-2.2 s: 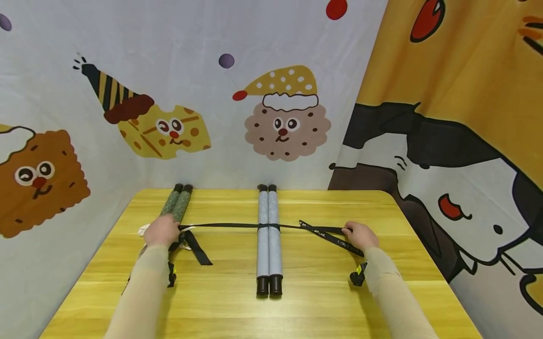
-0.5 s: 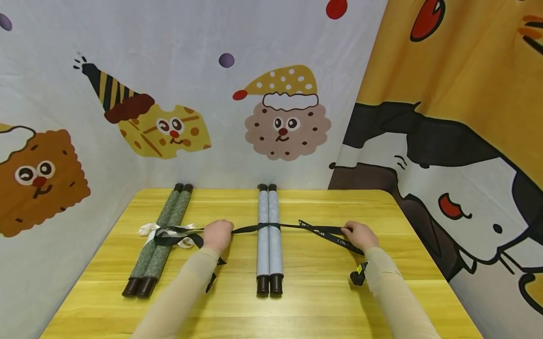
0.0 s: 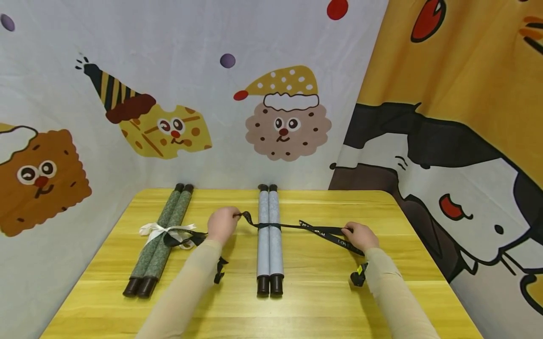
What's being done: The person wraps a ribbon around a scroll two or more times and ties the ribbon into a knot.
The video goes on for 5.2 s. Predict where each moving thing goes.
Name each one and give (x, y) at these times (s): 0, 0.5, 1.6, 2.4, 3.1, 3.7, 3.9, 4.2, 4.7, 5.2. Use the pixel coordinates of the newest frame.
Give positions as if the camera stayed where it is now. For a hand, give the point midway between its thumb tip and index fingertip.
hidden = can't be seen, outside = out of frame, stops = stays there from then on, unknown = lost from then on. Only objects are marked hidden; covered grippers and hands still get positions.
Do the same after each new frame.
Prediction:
left hand: (241, 216) (259, 212) (259, 213) (259, 214) (258, 214) (260, 219) (260, 221) (261, 220) (260, 213) (259, 212)
right hand: (345, 234) (345, 233) (309, 218) (315, 197) (337, 142) (272, 180) (262, 189) (261, 192) (267, 202) (263, 216)

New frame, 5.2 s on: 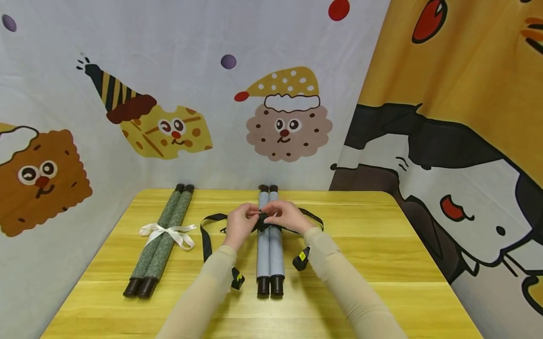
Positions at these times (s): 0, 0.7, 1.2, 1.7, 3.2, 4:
left hand: (260, 213) (235, 202) (230, 215) (233, 230) (137, 198) (222, 207)

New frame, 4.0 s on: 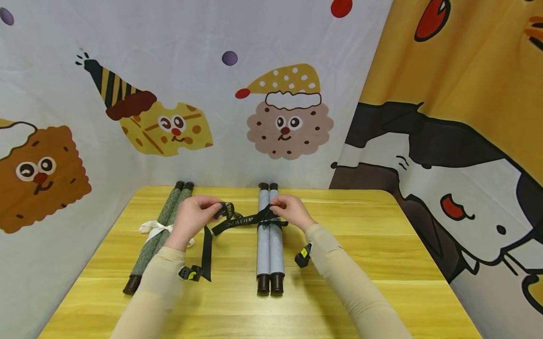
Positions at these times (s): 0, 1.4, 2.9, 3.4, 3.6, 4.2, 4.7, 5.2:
left hand: (223, 205) (264, 219) (264, 211) (261, 212) (260, 213) (250, 215) (246, 219) (246, 221)
right hand: (271, 208) (272, 209) (283, 222) (286, 252) (293, 255) (359, 240) (377, 242) (390, 241)

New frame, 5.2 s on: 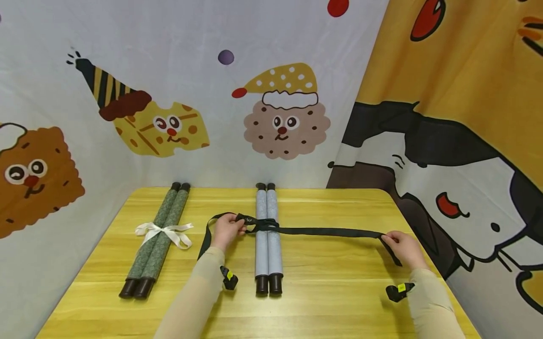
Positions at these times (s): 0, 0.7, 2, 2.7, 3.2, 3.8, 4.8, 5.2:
left hand: (244, 221) (234, 209) (273, 216) (260, 222) stops
right hand: (388, 240) (378, 241) (377, 242) (378, 245) (361, 233) (298, 230) (287, 235) (288, 232)

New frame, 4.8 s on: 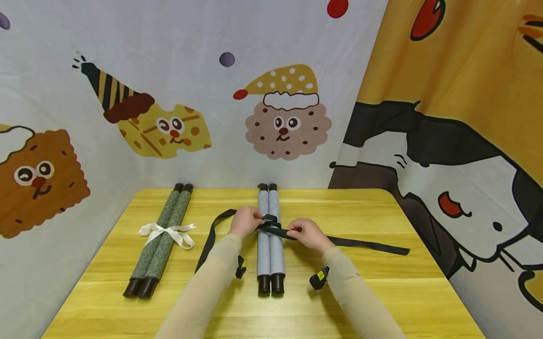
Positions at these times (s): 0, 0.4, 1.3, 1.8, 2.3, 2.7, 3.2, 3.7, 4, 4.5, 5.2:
right hand: (289, 235) (290, 232) (280, 224) (279, 218) (277, 220) (279, 225) (279, 225) (276, 225) stops

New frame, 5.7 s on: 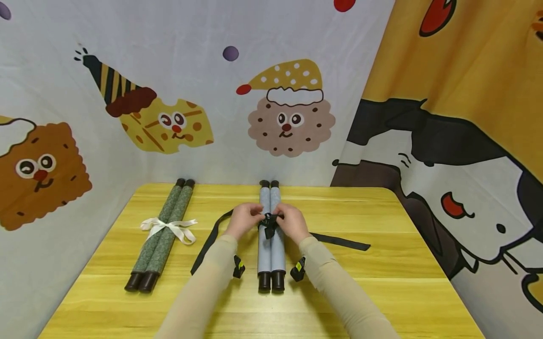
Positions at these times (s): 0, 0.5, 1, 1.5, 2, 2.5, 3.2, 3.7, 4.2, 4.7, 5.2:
left hand: (265, 212) (272, 216) (271, 214) (269, 216) (270, 216) (269, 216) (263, 216) (251, 221) (249, 217) (254, 216) (257, 222)
right hand: (276, 217) (276, 217) (276, 217) (277, 216) (279, 215) (275, 231) (289, 227) stops

